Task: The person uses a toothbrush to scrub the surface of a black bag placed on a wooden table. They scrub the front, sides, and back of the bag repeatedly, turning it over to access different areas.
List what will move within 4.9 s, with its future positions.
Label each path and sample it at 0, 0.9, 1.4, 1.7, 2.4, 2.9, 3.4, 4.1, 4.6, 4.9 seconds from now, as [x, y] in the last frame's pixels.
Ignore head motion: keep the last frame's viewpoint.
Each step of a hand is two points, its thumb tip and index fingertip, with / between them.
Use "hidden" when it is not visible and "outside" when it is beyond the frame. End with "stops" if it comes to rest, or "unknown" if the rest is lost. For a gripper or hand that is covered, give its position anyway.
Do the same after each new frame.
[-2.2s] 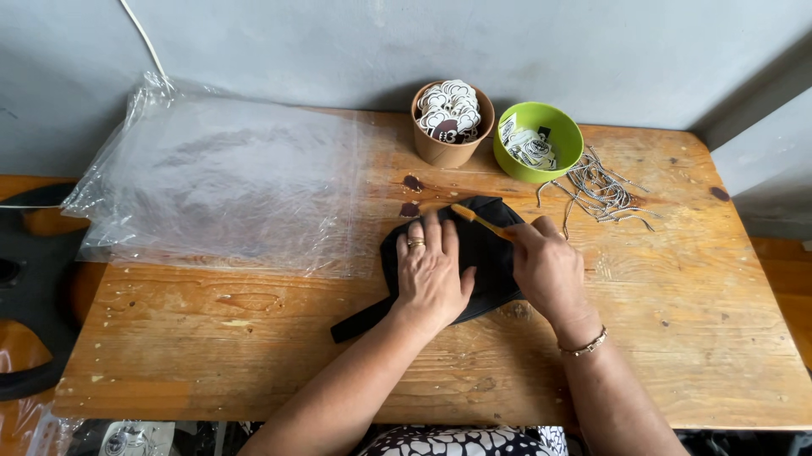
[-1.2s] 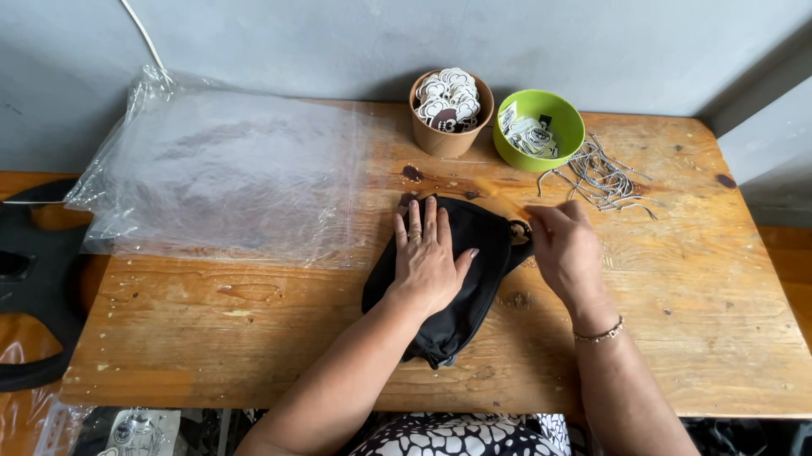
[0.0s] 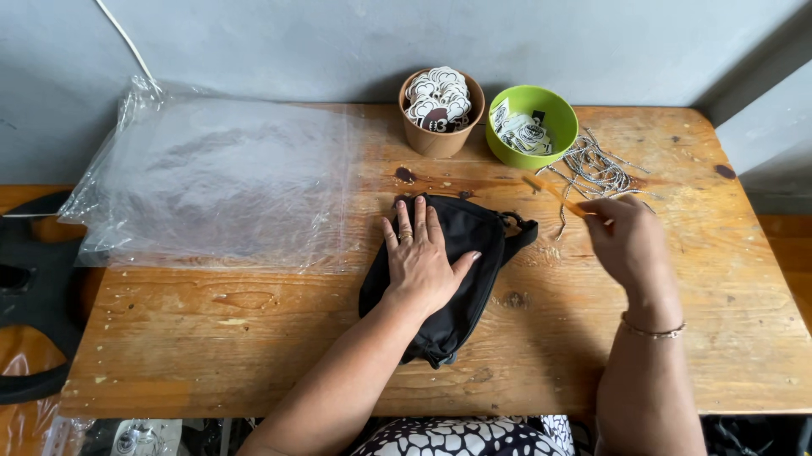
orange toothbrush: [568, 205] [546, 218] [525, 219] [545, 214] [497, 213] [494, 224] [490, 264] [512, 268] [496, 294] [542, 227]
left hand: [476, 255]/[429, 211] [468, 247]/[422, 208] [469, 247]/[423, 208] [476, 254]/[427, 206] [479, 264]/[423, 202] [486, 260]/[421, 199] [448, 219]/[430, 198] [458, 220]/[434, 205] [461, 222]/[433, 207] [458, 228]/[429, 201]
right hand: [585, 220]/[583, 206] [568, 228]/[564, 218] [547, 232]/[542, 221] [566, 224]/[563, 215] [522, 228]/[511, 224] [519, 227]/[512, 228] [511, 278]/[512, 276] [540, 269]/[528, 260] [516, 287]/[505, 285] [572, 234]/[561, 232]

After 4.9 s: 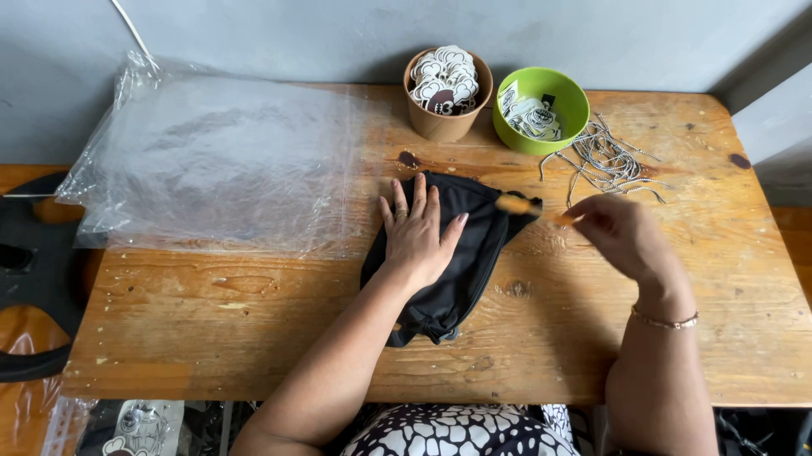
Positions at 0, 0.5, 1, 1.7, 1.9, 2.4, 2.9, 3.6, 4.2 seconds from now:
black zip pouch with printed graphic: [438, 253] [440, 254] [440, 242] [499, 230] [493, 243] [506, 264] [517, 248] [505, 258] [507, 278]
orange toothbrush: [548, 215] [533, 230] [522, 195] [620, 192] [648, 180] [574, 185] [568, 188] [553, 228] [576, 217]
left hand: [463, 215]/[433, 187] [491, 257]/[445, 211] [475, 274]/[465, 271] [470, 217]/[463, 233] [464, 214]/[473, 216] [503, 237]/[530, 191] [506, 219]/[525, 207] [538, 261]/[536, 254] [527, 270]/[534, 247]
right hand: [579, 223]/[567, 221] [562, 241]/[554, 223] [523, 228]/[529, 199] [570, 231]/[613, 156] [588, 215]/[606, 181] [569, 208]/[574, 176] [580, 208]/[593, 196] [557, 250]/[557, 240] [569, 271]/[559, 227]

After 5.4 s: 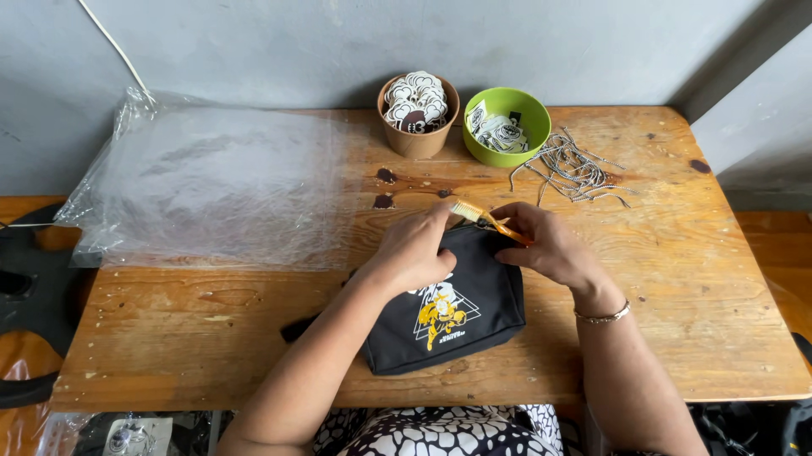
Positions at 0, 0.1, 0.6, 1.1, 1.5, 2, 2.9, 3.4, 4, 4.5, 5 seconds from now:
black zip pouch with printed graphic: [444, 298] [446, 301] [445, 300] [445, 304] [446, 307] [442, 307] [447, 313] stops
orange toothbrush: [492, 223] [494, 220] [488, 234] [480, 238] [467, 246] [471, 240] [476, 224] [467, 234] [470, 233] [480, 234] [481, 237]
left hand: [451, 250]/[449, 220] [459, 262]/[455, 234] [466, 232]/[459, 234] [456, 227]/[446, 234] [436, 240]/[440, 235] [463, 238]/[457, 234] [475, 232]/[470, 237] [470, 243]/[462, 244] [462, 245]/[464, 243] [449, 251]/[445, 235] [444, 234]/[447, 235]
right hand: [489, 262]/[484, 217] [491, 259]/[485, 213] [495, 258]/[487, 211] [492, 255]/[486, 217] [483, 257]/[479, 225] [484, 253]/[475, 211] [482, 254]/[469, 220] [481, 259]/[463, 223] [481, 258]/[466, 222] [489, 259]/[474, 225] [490, 262]/[476, 230]

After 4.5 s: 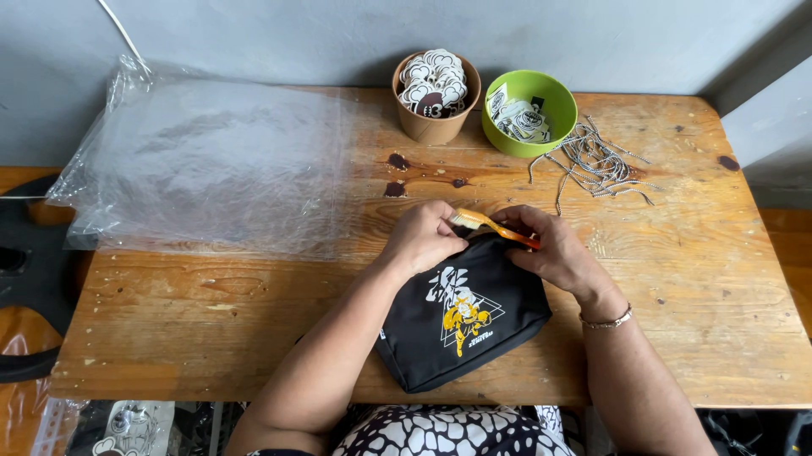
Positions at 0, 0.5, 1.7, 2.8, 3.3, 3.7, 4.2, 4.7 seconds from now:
black zip pouch with printed graphic: [462, 310] [459, 308] [464, 282] [464, 267] [458, 259] [462, 259] stops
orange toothbrush: [496, 228] [497, 232] [488, 209] [502, 214] [473, 224] [562, 202] [524, 228] [513, 254]
left hand: [463, 245]/[459, 228] [459, 227]/[462, 228] [452, 226]/[444, 228] [441, 210]/[443, 206] [426, 208]/[428, 208] [419, 207]/[425, 203] [431, 204]/[425, 209] [431, 201]/[422, 205]
right hand: [505, 255]/[491, 218] [505, 258]/[492, 224] [499, 224]/[502, 199] [523, 227]/[522, 219] [491, 242]/[500, 242] [570, 225]/[582, 221] [543, 254]/[545, 246] [543, 271]/[541, 271]

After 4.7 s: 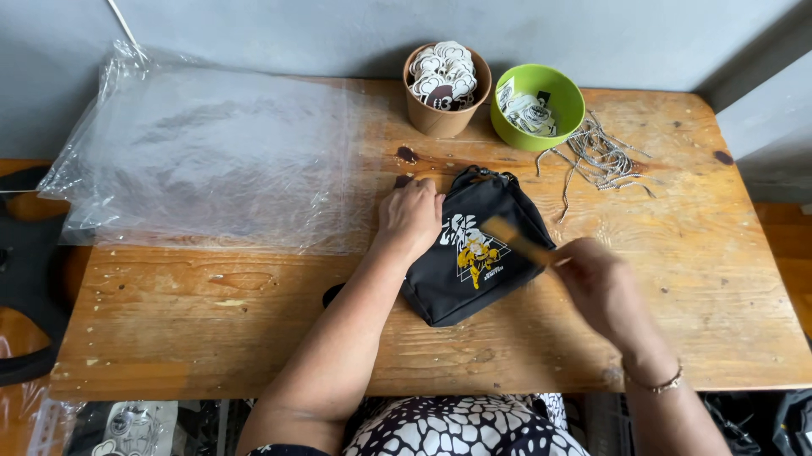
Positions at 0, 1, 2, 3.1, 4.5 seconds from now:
black zip pouch with printed graphic: [473, 248] [472, 250] [474, 251] [472, 270] [464, 248]
orange toothbrush: [525, 247] [495, 269] [559, 280] [554, 201] [570, 226]
left hand: [441, 194]/[432, 199] [445, 198]/[434, 202] [453, 203]/[440, 208] [462, 220]/[456, 221] [480, 219]/[452, 188]
right hand: [556, 263]/[554, 263] [513, 273]/[504, 265] [576, 277]/[571, 275] [569, 221]/[571, 211] [474, 229]/[476, 188]

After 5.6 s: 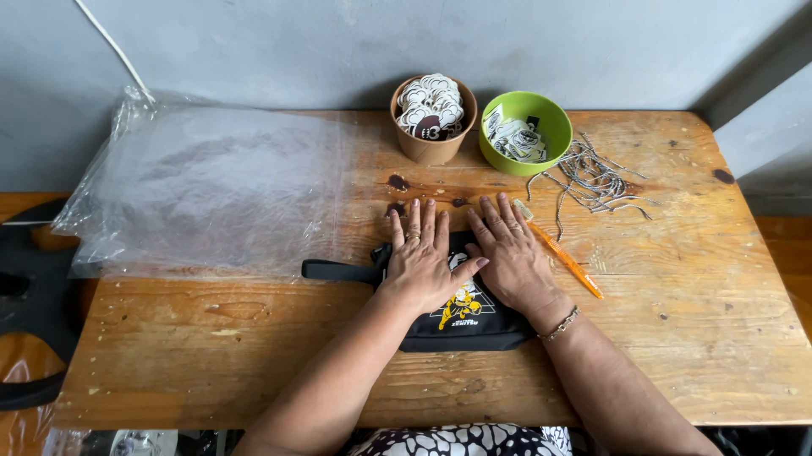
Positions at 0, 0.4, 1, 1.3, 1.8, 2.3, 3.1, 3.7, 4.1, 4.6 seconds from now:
black zip pouch with printed graphic: [457, 291] [459, 292] [459, 291] [453, 297] [450, 298] [442, 297] [442, 300] [434, 305] [439, 285] [442, 281]
orange toothbrush: [561, 253] [561, 253] [561, 253] [561, 253] [561, 253] [561, 253] [547, 210] [526, 213] [461, 258] [496, 235]
left hand: [486, 253]/[443, 213] [483, 251]/[445, 216] [483, 268]/[447, 221] [485, 284]/[450, 236] [459, 276]/[450, 242] [472, 240]/[463, 236] [467, 241]/[455, 243] [445, 259]/[415, 264] [426, 194]/[425, 228] [427, 190]/[430, 232]
right hand: [467, 249]/[469, 213] [445, 279]/[462, 232] [456, 282]/[463, 230] [484, 263]/[478, 231] [501, 253]/[504, 223] [485, 247]/[490, 225] [553, 224]/[553, 211] [543, 225]/[537, 214] [476, 259]/[474, 252] [521, 243]/[517, 235]

